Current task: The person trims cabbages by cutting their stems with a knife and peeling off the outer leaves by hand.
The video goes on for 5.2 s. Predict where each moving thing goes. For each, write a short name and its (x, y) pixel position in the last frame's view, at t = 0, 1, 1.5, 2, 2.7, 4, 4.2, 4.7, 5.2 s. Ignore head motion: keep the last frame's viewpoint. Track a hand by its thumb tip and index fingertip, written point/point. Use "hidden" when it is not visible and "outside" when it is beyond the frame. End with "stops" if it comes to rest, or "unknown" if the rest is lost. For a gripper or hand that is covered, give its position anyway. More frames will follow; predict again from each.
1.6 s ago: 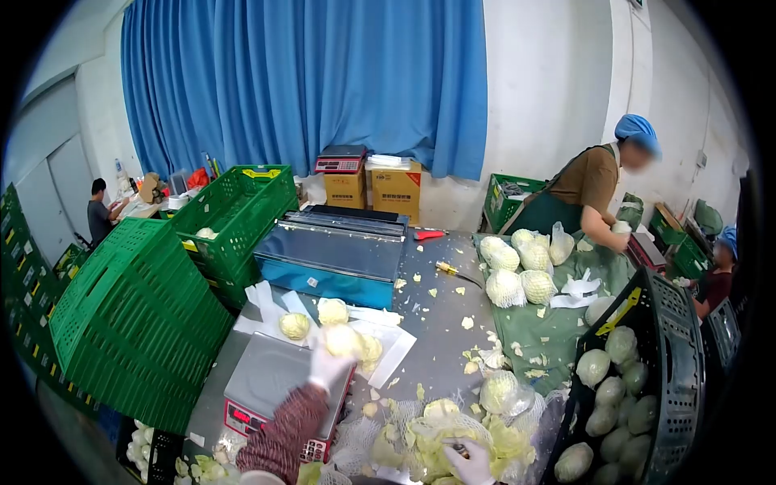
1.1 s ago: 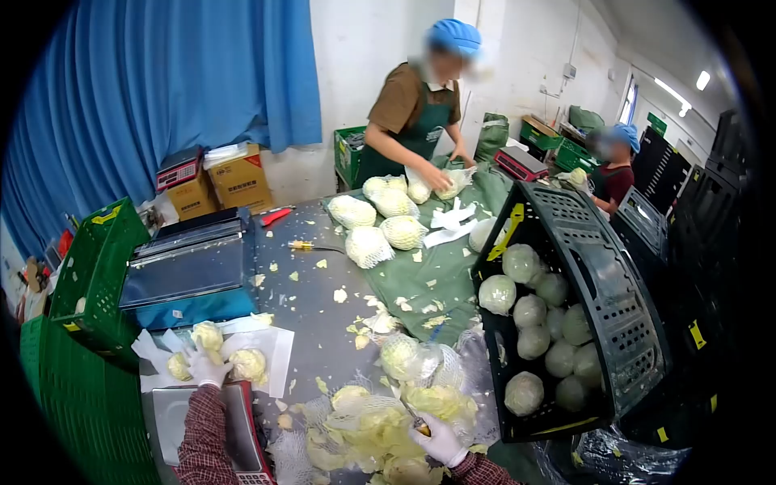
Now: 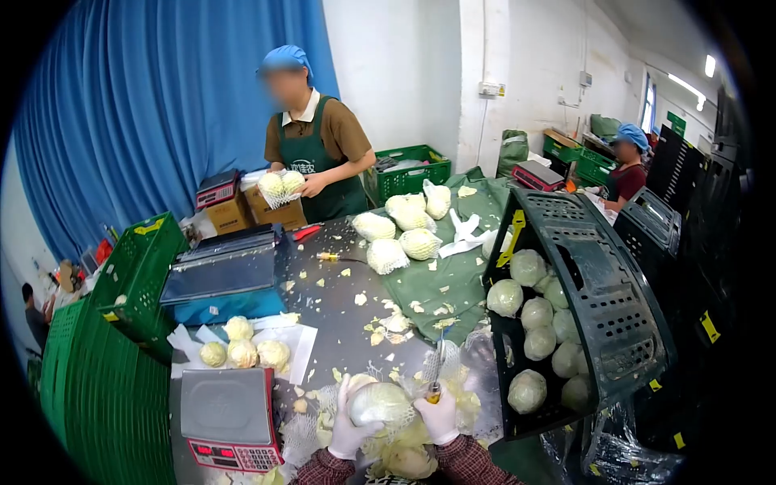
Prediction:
knife with yellow handle: (436, 370) (432, 377) (429, 390) (450, 381) (430, 384) (413, 410) (416, 414) (421, 395) (390, 406)
large pale green cabbage: (380, 405) (372, 429) (385, 433) (387, 415) (387, 426) (366, 435) (371, 437) (360, 449) (380, 427)
white foam net with plastic wrap: (382, 401) (383, 425) (394, 435) (394, 416) (394, 414) (371, 420) (381, 409) (388, 430) hidden
left hand: (385, 419)/(345, 377) (350, 408)/(379, 402) (386, 437)/(394, 407) (381, 417)/(380, 393) (372, 416)/(372, 402) (342, 415)/(369, 411) (344, 411)/(369, 411) (338, 424)/(369, 425) (328, 425)/(316, 414)
right hand: (412, 401)/(417, 393) (413, 415)/(415, 408) (410, 432)/(410, 424) (431, 399)/(432, 390) (419, 418)/(418, 410) (393, 431)/(408, 399) (396, 423)/(400, 413) (415, 410)/(424, 400) (381, 434)/(398, 407)

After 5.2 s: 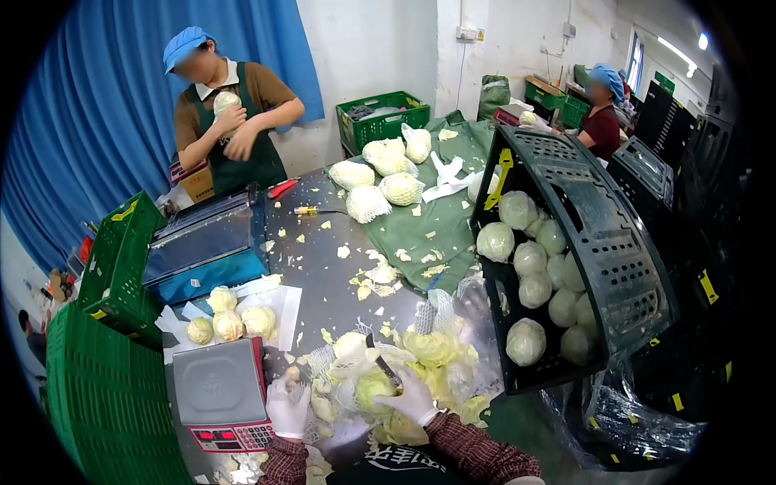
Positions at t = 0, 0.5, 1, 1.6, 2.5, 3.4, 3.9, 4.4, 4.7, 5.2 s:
knife with yellow handle: (384, 366) (394, 393) (379, 390) (392, 375) (434, 380) (387, 384) (388, 356) (350, 371) (358, 408) (405, 390)
large pale green cabbage: (376, 389) (365, 386) (366, 384) (356, 381) (388, 379) (384, 382) (378, 388) (344, 375) (348, 379) (342, 377)
left hand: (321, 394)/(308, 383) (384, 407)/(351, 369) (384, 402)/(350, 367) (360, 385)/(338, 364) (388, 389)/(377, 350) (400, 396)/(364, 368) (393, 405)/(358, 374) (372, 397)/(316, 365) (380, 402)/(321, 368) (330, 395)/(319, 360)
right hand: (377, 398)/(393, 366) (404, 412)/(407, 399) (390, 410)/(399, 409) (395, 385)/(399, 389) (428, 382)/(430, 378) (403, 403)/(412, 402) (397, 376)/(405, 360) (357, 405)/(372, 361) (375, 405)/(371, 381) (406, 395)/(405, 375)

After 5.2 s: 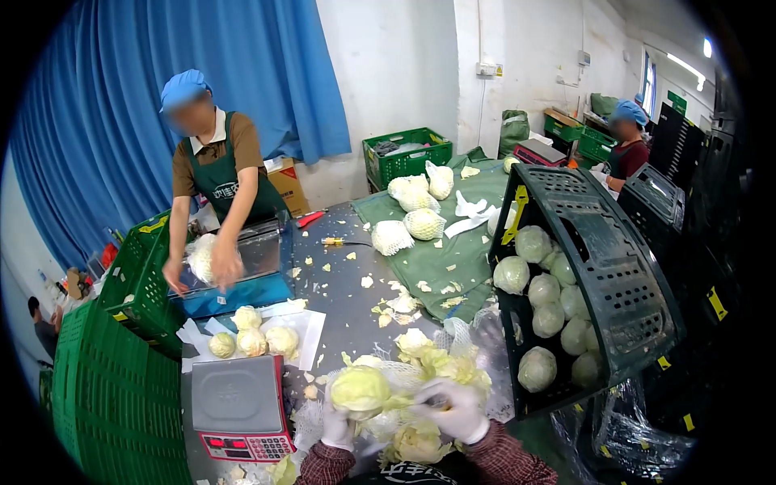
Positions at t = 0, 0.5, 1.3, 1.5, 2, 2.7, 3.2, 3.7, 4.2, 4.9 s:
knife with yellow handle: (418, 404) (430, 360) (403, 409) (456, 386) (399, 376) (442, 353) (359, 373) (466, 378) (473, 325) hidden
large pale green cabbage: (360, 392) (393, 384) (401, 401) (400, 404) (374, 403) (349, 402) (329, 389) (269, 305) (272, 313) (272, 313)
pile of cabbage leaves and wrappers: (406, 394) (406, 394) (406, 394) (406, 394) (406, 394) (406, 394) (406, 394) (406, 394) (402, 396) outside
left hand: (349, 406)/(340, 376) (383, 427)/(354, 358) (413, 420)/(383, 390) (415, 422)/(384, 392) (394, 424)/(354, 388) (348, 412)/(344, 380) (294, 382)/(338, 372) (284, 317)/(265, 294) (363, 413)/(328, 392) outside
right hand: (419, 408)/(419, 390) (415, 396)/(403, 386) (416, 428)/(424, 407) (443, 394)/(457, 374) (403, 404)/(411, 382) (429, 375)/(435, 370) (353, 384)/(351, 364) (456, 384)/(462, 368) (469, 356)/(469, 335) outside

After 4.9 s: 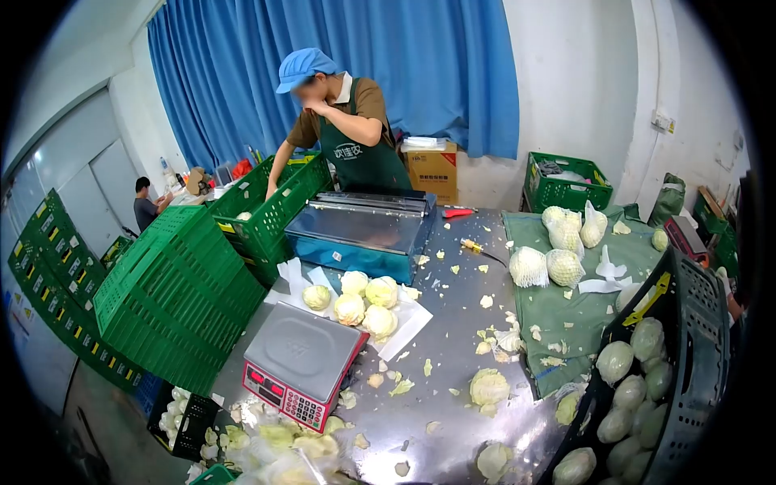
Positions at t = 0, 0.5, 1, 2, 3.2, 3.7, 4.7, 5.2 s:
knife with yellow handle: hidden hidden (498, 395) (438, 442) (482, 411) (444, 423) (437, 404) (469, 417)
large pale green cabbage: (382, 292) (382, 292) (391, 289) (438, 434) (411, 423) (390, 395) (382, 393) (343, 313)
pale cupped cabbage leaf: (489, 388) (474, 395) (480, 415) (494, 459) stops
green cupped cabbage leaves: hidden hidden hidden hidden (447, 409) (464, 428) stops
left hand: outside/(253, 482) (369, 338)/(355, 307) (396, 308)/(388, 278) (439, 456)/(430, 416) (410, 447)/(403, 393) (362, 392)/(392, 376) (350, 374)/(395, 377) (340, 314)/(338, 303)
right hand: outside/(347, 479) (480, 412)/(480, 399) (469, 425)/(465, 415) (441, 464)/(457, 446) (477, 424)/(482, 422) (417, 431)/(440, 402) (420, 407)/(425, 404) (455, 427)/(463, 419)

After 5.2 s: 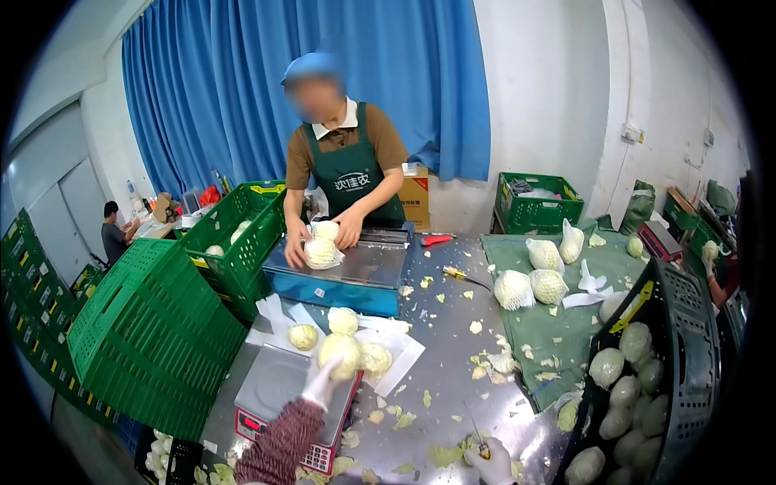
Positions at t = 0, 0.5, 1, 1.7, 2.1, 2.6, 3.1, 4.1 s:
knife with yellow handle: (479, 440) (494, 458) (611, 453) (575, 391) (521, 335) (464, 465) (453, 472) (464, 456)
large pale green cabbage: (339, 355) (309, 310) stops
round green cabbage: (584, 466) (584, 466) (582, 464) (535, 389) (496, 359) (435, 444) (444, 473) (422, 471)
white foam net with plastic wrap: hidden hidden (613, 462) (577, 407) (529, 358) (491, 421) (486, 457) (449, 476)
left hand: (337, 357)/(330, 345) (317, 312)/(312, 300) (469, 420)/(478, 397) (486, 434)/(482, 426) (499, 365)/(482, 362) (447, 462)/(428, 425) outside/(443, 456) outside/(412, 457)
right hand: (467, 452)/(472, 443) (486, 465)/(496, 455) (587, 461)/(601, 459) (548, 417)/(560, 399) (509, 366)/(513, 349) (472, 466)/(479, 459) outside (447, 469)/(453, 468)

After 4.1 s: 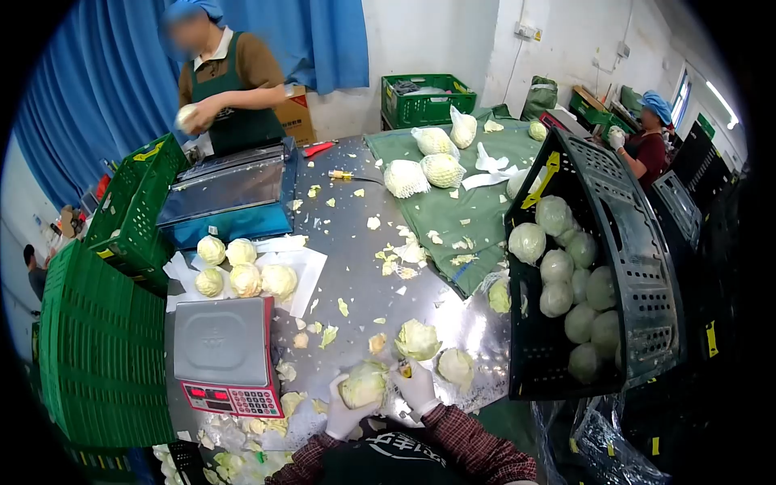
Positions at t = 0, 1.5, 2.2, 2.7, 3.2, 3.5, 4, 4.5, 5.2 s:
knife with yellow handle: (399, 360) (462, 321) (391, 377) (407, 334) (391, 358) (396, 355) (379, 351) (440, 339) (376, 355)
round green cabbage: (365, 387) (384, 376) (385, 365) (384, 376) (368, 383) (377, 378) (373, 385) (365, 367) (382, 374)
white foam net with plastic wrap: (365, 384) (372, 362) (360, 344) (341, 356) stops
left hand: (379, 405)/(347, 374) (381, 396)/(372, 355) (399, 386)/(364, 359) (396, 397)/(365, 365) (364, 396)/(345, 383) (383, 398)/(373, 359) (385, 408)/(354, 368) (377, 392)/(351, 350) (391, 401)/(367, 355)
right hand: (387, 378)/(394, 375) (446, 348)/(456, 337) (404, 395)/(411, 371) (390, 362)/(412, 333) (379, 380)/(390, 358) (389, 369)/(394, 354) (377, 380)/(391, 363) (436, 361)/(447, 351) (384, 384)/(392, 359)

